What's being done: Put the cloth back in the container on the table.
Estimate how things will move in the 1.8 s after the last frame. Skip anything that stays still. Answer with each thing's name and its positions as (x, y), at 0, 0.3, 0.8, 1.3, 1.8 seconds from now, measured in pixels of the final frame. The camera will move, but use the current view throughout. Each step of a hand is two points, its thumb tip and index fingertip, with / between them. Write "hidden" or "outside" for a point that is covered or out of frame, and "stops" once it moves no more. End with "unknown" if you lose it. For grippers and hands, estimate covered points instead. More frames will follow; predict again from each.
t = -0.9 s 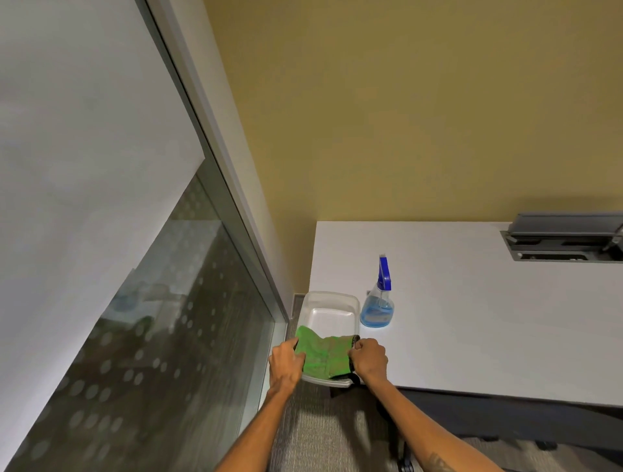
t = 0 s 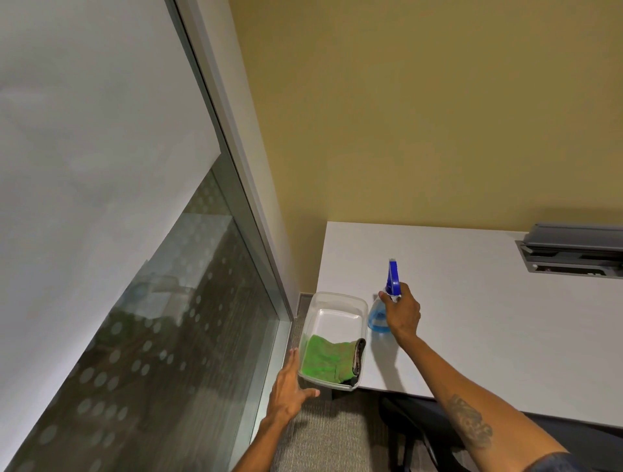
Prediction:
blue spray bottle: (386, 304) (383, 278) (342, 290) (334, 302) (334, 306)
left hand: (319, 391)/(292, 346) (320, 381)/(297, 345) (319, 379)/(299, 345) (319, 377)/(298, 342) (318, 377)/(303, 351)
right hand: (384, 295)/(393, 290) (378, 266)/(391, 263) (336, 281)/(346, 276) (329, 294)/(339, 289) (338, 305)/(351, 293)

